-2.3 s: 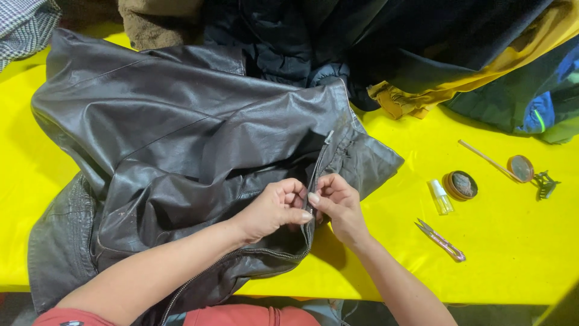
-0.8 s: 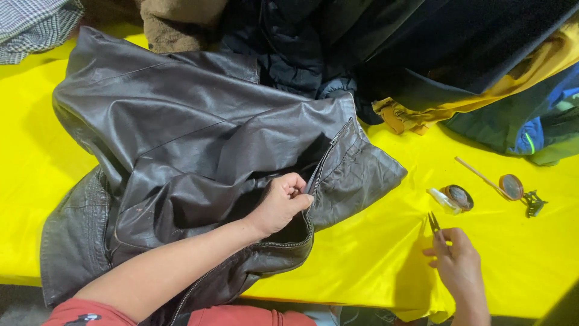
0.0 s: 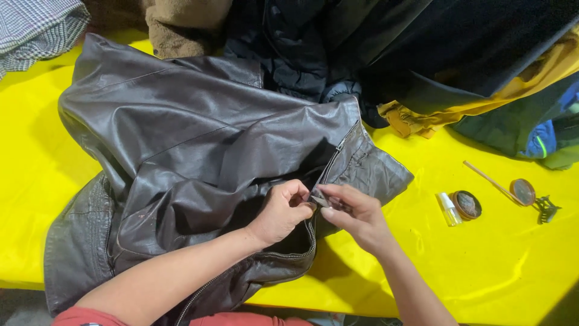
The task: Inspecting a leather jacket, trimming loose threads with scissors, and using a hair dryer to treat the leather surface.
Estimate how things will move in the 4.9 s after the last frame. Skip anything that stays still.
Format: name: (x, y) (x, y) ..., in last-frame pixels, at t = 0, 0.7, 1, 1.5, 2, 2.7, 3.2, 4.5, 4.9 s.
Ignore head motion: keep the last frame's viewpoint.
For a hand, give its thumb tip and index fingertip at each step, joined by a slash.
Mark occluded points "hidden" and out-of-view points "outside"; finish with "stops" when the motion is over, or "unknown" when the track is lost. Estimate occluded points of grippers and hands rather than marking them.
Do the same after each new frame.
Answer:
small thread snip scissors: (329, 201) (331, 204) (333, 205) (341, 203) (348, 199) (349, 194) (356, 206) (343, 207) (348, 203)
left hand: (312, 209)/(311, 204) (313, 209)/(311, 206) (315, 210)/(313, 208) (319, 214)/(317, 213) (322, 218)/(320, 211) (324, 217)/(320, 219) (320, 216)/(315, 217) (320, 209)/(310, 214) (319, 213)/(313, 219)
right hand: (326, 212)/(324, 189) (323, 216)/(323, 193) (325, 214)/(322, 196) (318, 207)/(327, 200) (322, 201)/(330, 201) (325, 201)/(331, 186) (325, 206)/(334, 195) (317, 210)/(323, 211) (322, 210)/(328, 208)

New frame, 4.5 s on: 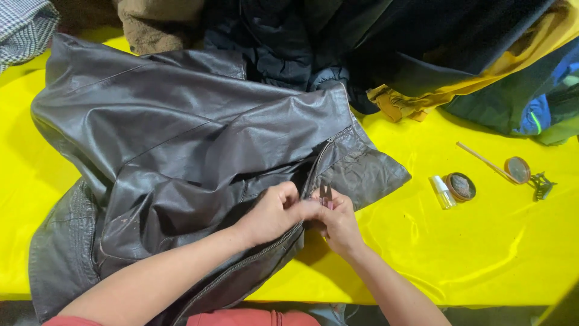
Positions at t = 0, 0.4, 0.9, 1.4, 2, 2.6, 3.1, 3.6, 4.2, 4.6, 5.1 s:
dark brown leather jacket: (197, 167) (196, 166) (197, 168) (200, 170) (197, 183) (198, 181) (198, 180) (203, 183) stops
small thread snip scissors: (327, 201) (332, 196) (327, 215) (312, 187) (308, 203) (312, 208) (312, 206) (314, 209) (313, 214) (311, 211) (315, 208)
left hand: (307, 203)/(298, 208) (306, 207)/(300, 213) (305, 212)/(294, 215) (296, 194)/(295, 204) (273, 243)/(288, 220) (285, 240)/(287, 211) (288, 245)/(288, 217) (278, 223)/(283, 224) (285, 222)/(283, 228) (288, 230)/(282, 232) (287, 231)/(279, 230)
right hand: (305, 204)/(311, 205) (310, 204)/(316, 201) (307, 203)/(307, 201) (315, 195)/(316, 175) (297, 209)/(300, 185) (285, 220)/(293, 199) (291, 225)/(296, 201) (289, 228)/(297, 205) (285, 235)/(296, 206) (286, 222)/(297, 202) (293, 222)/(299, 198)

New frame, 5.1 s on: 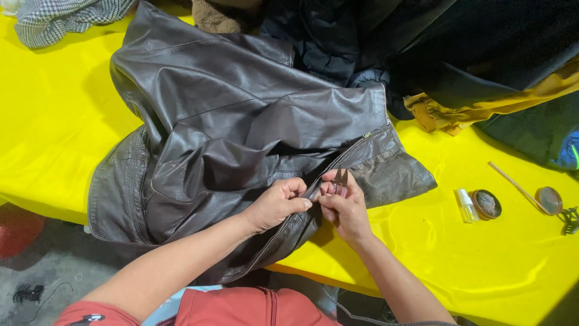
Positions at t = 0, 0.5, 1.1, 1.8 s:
small thread snip scissors: (340, 187) (340, 184) (340, 178) (434, 232)
left hand: (310, 205)/(303, 202) (310, 206)/(305, 204) (304, 192)/(301, 195) (297, 187)/(298, 191)
right hand: (318, 196)/(326, 176) (323, 192)/(326, 173) (331, 182)/(332, 166) (410, 225)/(431, 203)

